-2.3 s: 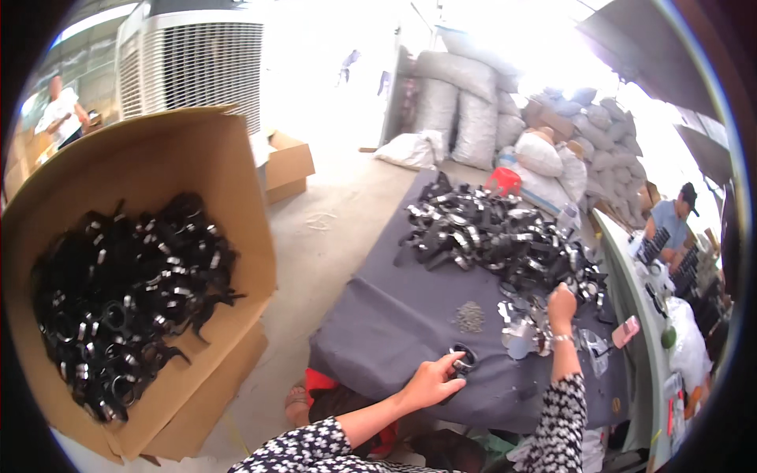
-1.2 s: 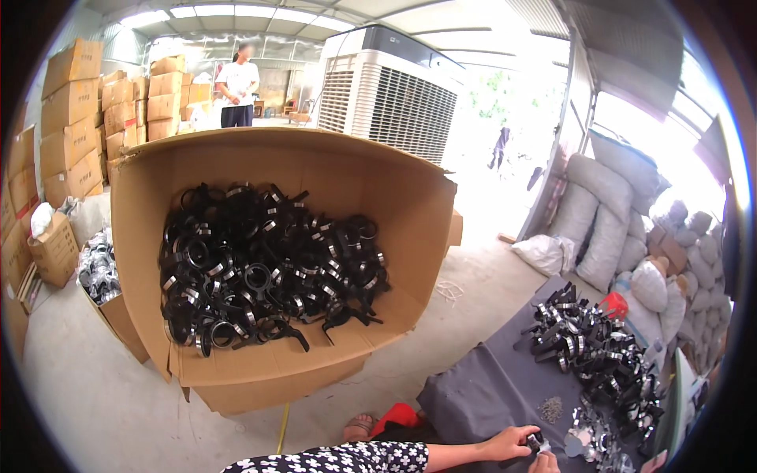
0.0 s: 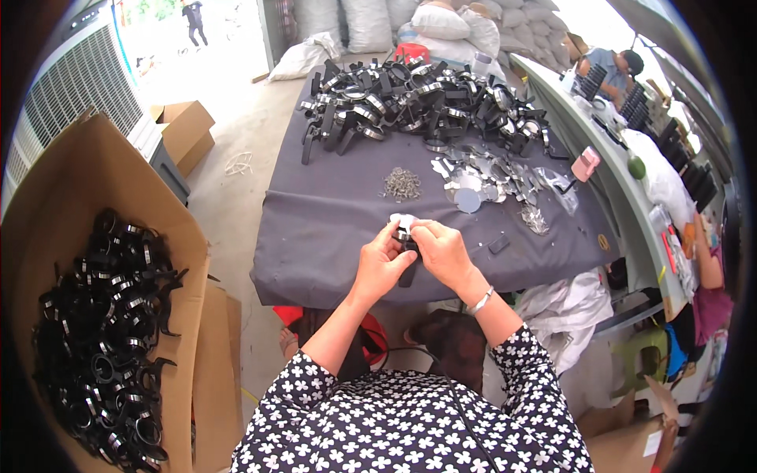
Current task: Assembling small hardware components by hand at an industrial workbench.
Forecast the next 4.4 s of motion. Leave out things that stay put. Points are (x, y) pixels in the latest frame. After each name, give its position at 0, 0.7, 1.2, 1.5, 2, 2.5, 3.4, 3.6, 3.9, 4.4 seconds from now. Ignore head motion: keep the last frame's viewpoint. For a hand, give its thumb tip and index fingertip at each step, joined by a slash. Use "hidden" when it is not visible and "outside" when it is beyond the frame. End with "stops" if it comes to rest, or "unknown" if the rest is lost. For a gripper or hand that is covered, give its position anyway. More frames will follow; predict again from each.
black plastic ring handle with metal band: (405, 240) (405, 241) (406, 241) (406, 241) (411, 237) (418, 232) (408, 234) (413, 236) (410, 243) (401, 234)
left hand: (412, 253)/(397, 217) (412, 254)/(404, 223) (411, 254)/(406, 228) (411, 252)/(408, 230) (404, 237)/(408, 229) (414, 240)/(416, 228) (402, 230)/(407, 224) (411, 233)/(412, 228) (406, 239)/(409, 231) (397, 233)/(399, 227)
right hand: (419, 238)/(419, 234) (417, 243)/(415, 237) (415, 246)/(414, 238) (415, 243)/(415, 237) (422, 207)/(424, 206) (392, 192)/(393, 193) (424, 230)/(423, 229) (426, 238)/(425, 236) (418, 243)/(418, 243) (409, 234)/(412, 234)

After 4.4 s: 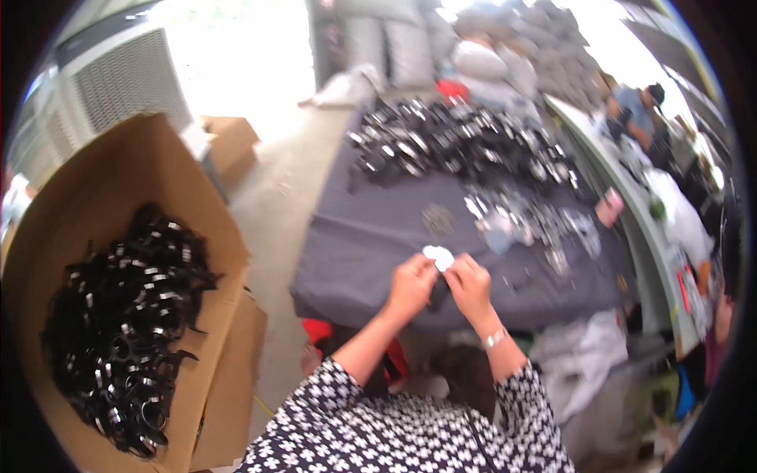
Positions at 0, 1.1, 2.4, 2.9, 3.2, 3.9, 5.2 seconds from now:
round shiny metal lid with tab: (439, 257) (450, 259) (451, 267) (445, 259) stops
left hand: (436, 269)/(438, 263) (438, 274)/(443, 266) (452, 274)/(455, 262) (438, 272)/(440, 266) (435, 271)/(437, 266) (433, 272)/(437, 265) (439, 265)/(441, 259)
right hand: (447, 270)/(450, 271) (537, 259)/(537, 258) (541, 254)/(542, 255) (455, 269)/(454, 270) (449, 276)/(448, 279) (446, 271)/(447, 273) (450, 271)/(463, 266)

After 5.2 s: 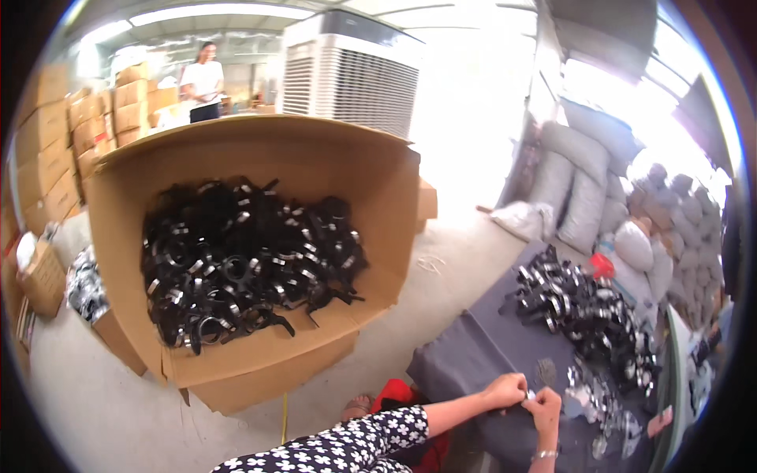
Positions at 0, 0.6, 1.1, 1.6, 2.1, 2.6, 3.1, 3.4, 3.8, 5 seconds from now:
black plastic ring handle with metal band: (525, 399) (522, 396) (522, 406) (517, 391) (518, 402) (523, 397) (568, 290) (565, 282) stops
round shiny metal lid with tab: (529, 394) (530, 393) (529, 404) (521, 388) (526, 392) (530, 395) (571, 288) (567, 278) stops
small flat black bar tool: hidden hidden (564, 443) (558, 431) (552, 418) (544, 404) (549, 424) (547, 419) (549, 438) hidden
black plastic ring handle with metal band: hidden hidden hidden hidden hidden hidden hidden hidden (323, 292) (413, 324)
left hand: (520, 394)/(523, 392) (513, 389)/(511, 389) (513, 397)/(511, 397) (515, 396)/(513, 395) (515, 410)/(514, 400) (511, 395)/(511, 388) (571, 298)/(566, 298) (539, 366)/(541, 355) (320, 300)/(321, 293) (301, 227)/(293, 222)
right hand: (524, 404)/(535, 405) (555, 414)/(559, 414) (561, 442)/(569, 440) (520, 398)/(522, 394) (526, 404)/(528, 400) (543, 412)/(546, 412) (547, 431)/(550, 435) (548, 428)/(551, 430) (561, 429)/(567, 421) (556, 436)/(556, 438)

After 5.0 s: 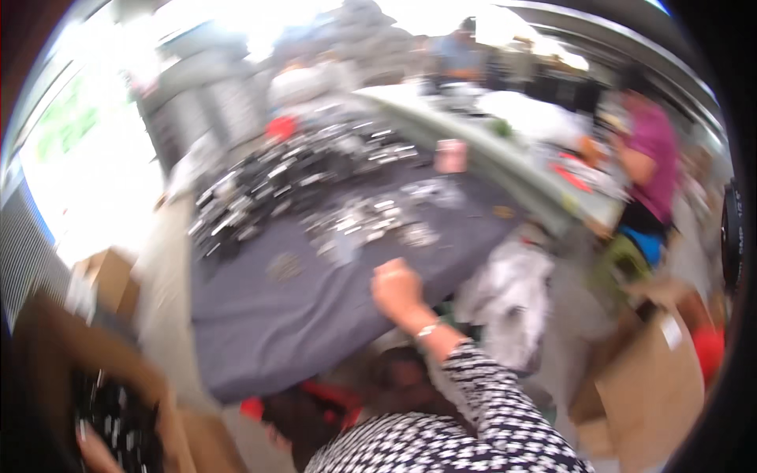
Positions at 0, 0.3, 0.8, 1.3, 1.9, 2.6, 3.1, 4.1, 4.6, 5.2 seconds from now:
black plastic ring handle with metal band: (177, 375) (191, 357) (285, 313) (310, 300) (312, 298) (311, 303) stops
round shiny metal lid with tab: hidden hidden hidden hidden (363, 249) (301, 292) stops
left hand: (82, 412)/(80, 413) (165, 351)/(180, 358) (269, 323)/(270, 310) (323, 311)/(310, 294) (322, 311)/(305, 291) (321, 315)/(293, 291) (321, 313)/(311, 294) (311, 310)/(312, 301) stops
right hand: (385, 277)/(388, 278) (355, 284)/(354, 275) (321, 329)/(320, 332) (355, 279)/(357, 274) (384, 248)/(386, 243) (318, 298)/(315, 293) (319, 309)/(315, 302) (321, 258)/(321, 253) (320, 255)/(315, 254) (322, 307)/(311, 301)

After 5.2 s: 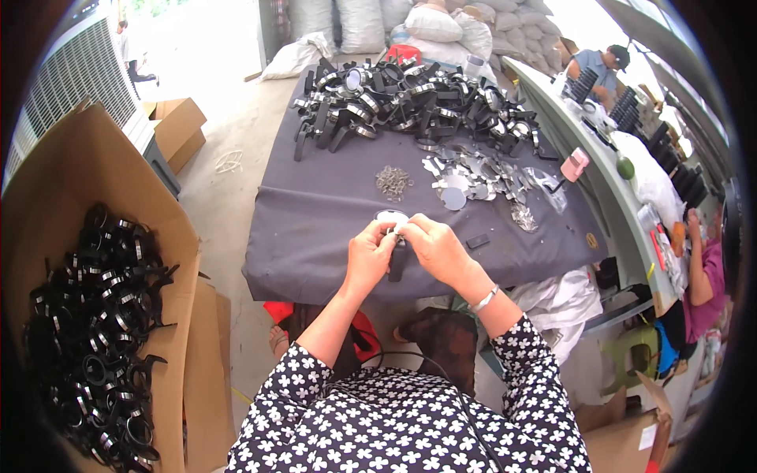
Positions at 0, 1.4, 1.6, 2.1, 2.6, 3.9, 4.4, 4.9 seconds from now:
black plastic ring handle with metal band: (395, 234) (394, 230) (394, 231) (392, 234) (390, 233) (412, 229) (397, 230) (392, 235)
round shiny metal lid with tab: (393, 220) (393, 220) (393, 221) (392, 222) (390, 223) (409, 223) (396, 218) (391, 221)
left hand: (394, 234)/(397, 227) (386, 237)/(391, 228) (389, 235)/(391, 228) (389, 237)/(391, 228) (382, 239)/(385, 229) (409, 233)/(412, 220) (389, 233)/(392, 225) (387, 233)/(389, 227)
right hand: (410, 240)/(404, 230) (475, 223)/(472, 219) (421, 244)/(414, 236) (407, 249)/(401, 238) (426, 241)/(426, 236) (523, 208)/(521, 204) (423, 235)/(418, 230) (405, 237)/(401, 232)

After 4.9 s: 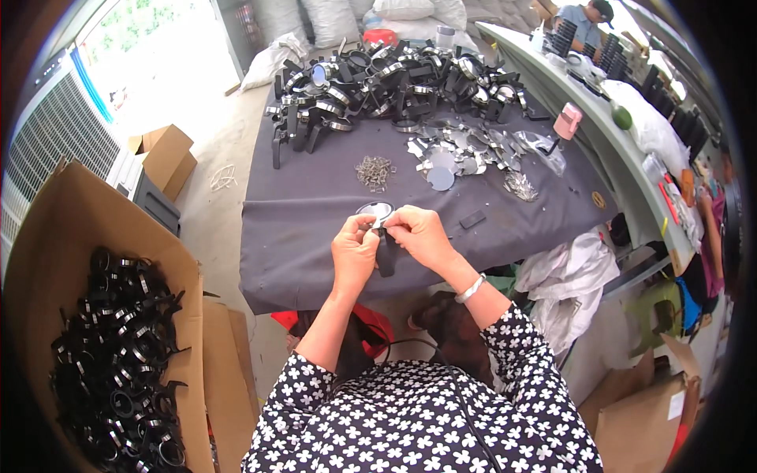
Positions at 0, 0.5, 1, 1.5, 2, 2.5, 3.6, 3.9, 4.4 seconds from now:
small flat black bar tool: (472, 220) (472, 220) (472, 220) (472, 220) (472, 220) hidden (371, 230) (369, 229) (423, 209)
black plastic ring handle with metal band: (380, 227) (379, 226) (379, 226) (378, 225) (375, 227) (384, 224) (371, 232) (367, 241) (365, 220)
round shiny metal lid with tab: (376, 213) (375, 212) (374, 212) (374, 211) (377, 215) (389, 215) (372, 224) (368, 233) (368, 214)
left hand: (374, 227)/(375, 220) (371, 228)/(373, 219) (371, 229)/(374, 218) (370, 227)/(373, 218) (369, 227)/(376, 218) (368, 224)/(369, 217) (363, 231)/(364, 232) (373, 248)/(363, 241) (347, 220)/(346, 221)
right hand: (392, 227)/(387, 223) (389, 221)/(389, 221) (387, 221)/(387, 223) (386, 221)/(386, 226) (379, 227)/(389, 219) (439, 213)/(438, 202) (382, 233)/(381, 222) (376, 238)/(374, 226) (428, 218)/(433, 218)

